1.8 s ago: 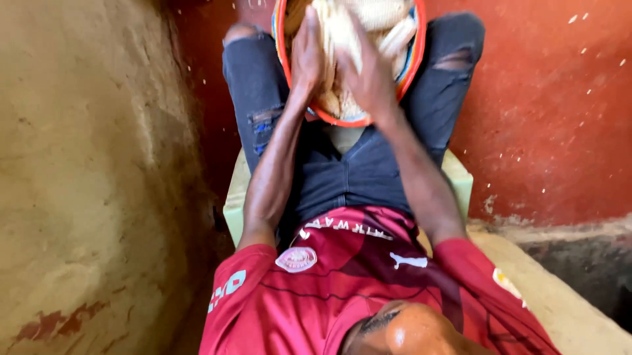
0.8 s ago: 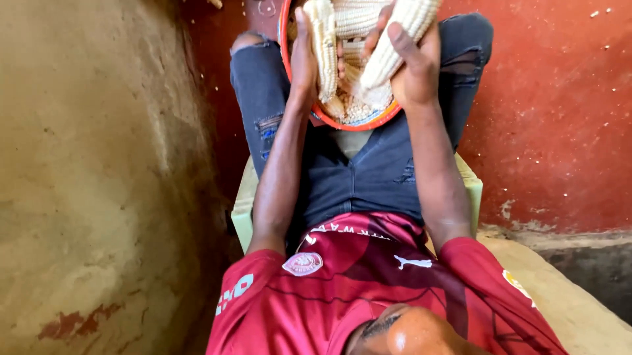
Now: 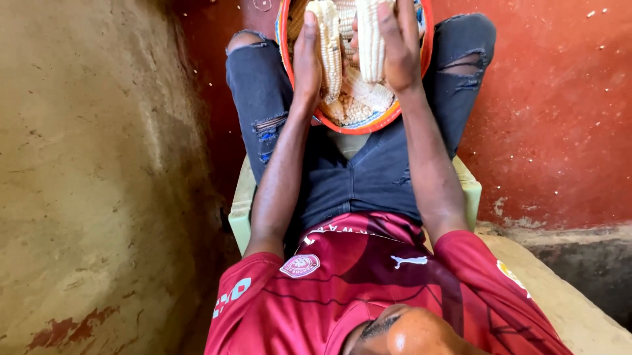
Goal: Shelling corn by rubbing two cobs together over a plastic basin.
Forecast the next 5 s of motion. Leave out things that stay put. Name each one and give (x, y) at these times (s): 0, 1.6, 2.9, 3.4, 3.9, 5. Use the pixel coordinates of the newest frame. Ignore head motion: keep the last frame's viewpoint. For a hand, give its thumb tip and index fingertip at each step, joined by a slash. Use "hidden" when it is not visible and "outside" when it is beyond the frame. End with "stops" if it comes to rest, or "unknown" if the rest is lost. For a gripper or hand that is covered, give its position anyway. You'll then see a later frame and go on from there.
partly shelled white corn cob: (329, 49) (330, 56) (321, 48) (319, 42) (320, 43) (315, 39)
full white corn cob: (372, 35) (352, 40) (351, 74) (341, 74) (352, 94) (338, 82)
left hand: (310, 17)/(326, 3) (312, 29)/(325, 24) (307, 26)/(314, 8) (300, 26)/(325, 23) (297, 25)/(321, 20) (294, 28)/(296, 11)
right hand: (383, 13)/outside (333, 36)/(346, 10) (346, 76)/(361, 35) (329, 82)/(340, 40) (350, 78)/(344, 65) (326, 88)/(344, 54)

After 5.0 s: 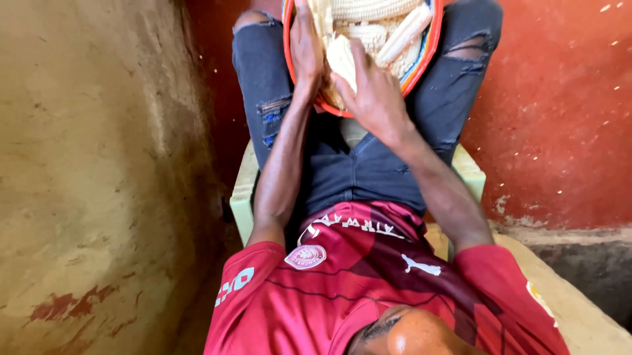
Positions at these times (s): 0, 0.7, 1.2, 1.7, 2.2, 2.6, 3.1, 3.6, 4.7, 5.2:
partly shelled white corn cob: (322, 25) (324, 35) (323, 42) (327, 37) (325, 41) (327, 43) (326, 35) (328, 31) (321, 35) (317, 33)
full white corn cob: (344, 67) (341, 48) (343, 53) (345, 63) (344, 73) (348, 49) (353, 71) (346, 64) (339, 48) (338, 68)
left hand: (302, 12)/outside (310, 20)/(326, 16) (309, 21)/(323, 16) (308, 15)/(325, 12) (309, 18)/(326, 22) (307, 16)/(325, 18) (319, 9)/(327, 4) (313, 10)/(322, 1) (308, 12)/(322, 5) (307, 9)/(326, 6)
right hand: (331, 72)/(350, 38) (333, 65)/(355, 26) (334, 69)/(353, 33) (335, 68)/(354, 33) (337, 76)/(356, 42) (340, 68)/(357, 31) (344, 77)/(348, 36) (335, 66)/(345, 34) (329, 61)/(340, 21) (329, 67)/(340, 27)

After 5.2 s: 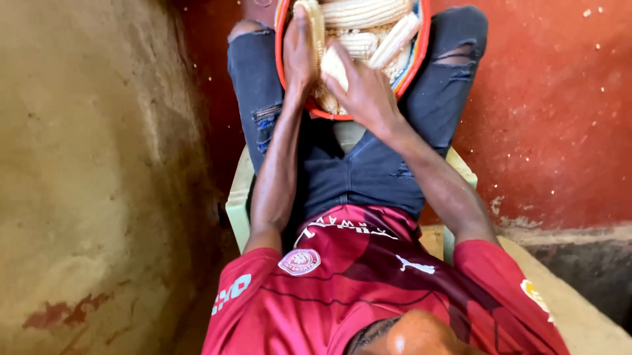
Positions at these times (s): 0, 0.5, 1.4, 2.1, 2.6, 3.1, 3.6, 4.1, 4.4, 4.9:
partly shelled white corn cob: (314, 35) (317, 28) (321, 32) (323, 37) (321, 45) (320, 35) (328, 43) (324, 46) (321, 31) (322, 33)
full white corn cob: (335, 69) (336, 66) (339, 68) (338, 48) (334, 43) (328, 79) (382, 77) (358, 79) (339, 65) (342, 59)
left hand: (304, 11)/(323, 8) (300, 11)/(324, 4) (302, 12)/(327, 13) (303, 9)/(331, 18) (308, 18)/(329, 22) (300, 13)/(322, 31) (319, 15)/(331, 6) (304, 13)/(332, 23) (303, 15)/(329, 11) (304, 16)/(327, 10)
right hand: (326, 68)/(337, 29) (326, 67)/(336, 30) (328, 63)/(337, 27) (327, 57)/(340, 22) (326, 56)/(339, 23) (315, 83)/(323, 46) (390, 45)/(363, 57) (345, 66)/(354, 27) (327, 67)/(339, 29) (331, 67)/(343, 35)

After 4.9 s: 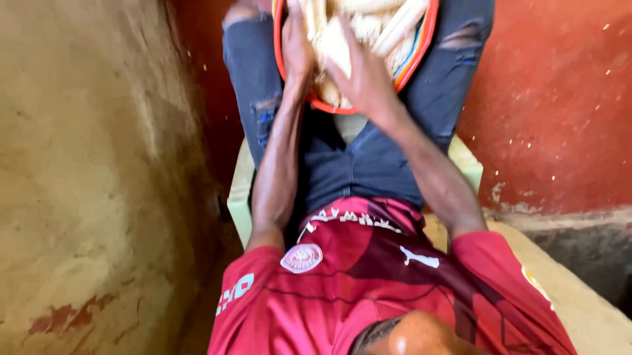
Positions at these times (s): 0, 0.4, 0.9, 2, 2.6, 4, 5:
partly shelled white corn cob: (315, 22) (313, 36) (317, 35) (316, 38) (312, 23) (316, 32) (317, 34)
full white corn cob: (337, 49) (335, 46) (336, 70) (335, 58) (347, 52) (339, 62) (347, 59)
left hand: (295, 3)/outside (298, 12)/(314, 1) (297, 14)/(315, 16) (298, 4)/(310, 15) outside (299, 3)/(324, 1) (297, 5)/(316, 9)

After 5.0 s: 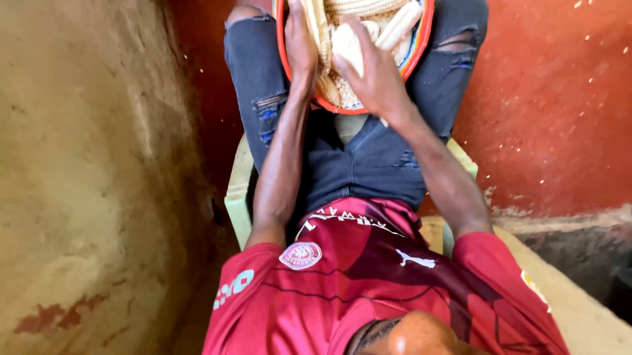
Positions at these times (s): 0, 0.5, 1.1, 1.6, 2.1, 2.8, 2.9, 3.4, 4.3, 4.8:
partly shelled white corn cob: (318, 30) (324, 30) (326, 27) (319, 25) (321, 20) (358, 10) (380, 14) (365, 43) (348, 52) (347, 40)
full white corn cob: (349, 53) (357, 39) (365, 53) (363, 54) (367, 20) (336, 18) (338, 14) (333, 32) (329, 49) (328, 56)
left hand: (299, 0)/(318, 5) (298, 5)/outside (296, 2)/outside (300, 4)/outside outside outside outside (333, 0)/outside outside outside
right hand: (332, 54)/(343, 16) (339, 40)/(351, 6) (345, 55)/(353, 21) (345, 50)/(353, 18) outside (352, 29)/outside (367, 26)/outside (353, 43)/(368, 16) (337, 37)/(348, 5) (338, 25)/outside

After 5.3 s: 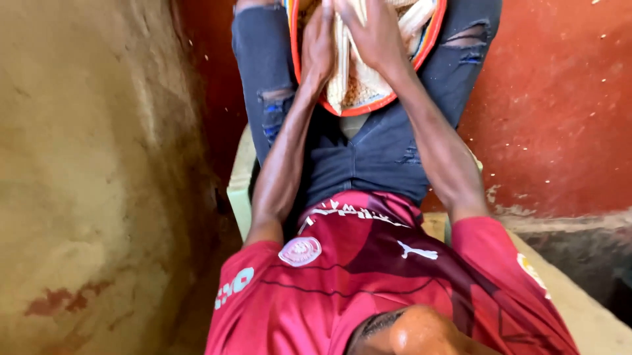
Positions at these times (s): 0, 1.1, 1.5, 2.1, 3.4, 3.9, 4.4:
partly shelled white corn cob: hidden (393, 0) (370, 7) (369, 23) (364, 27) (359, 26) outside
full white corn cob: (340, 61) (348, 13) outside outside outside outside outside
left hand: outside outside outside outside outside outside (333, 36)/outside

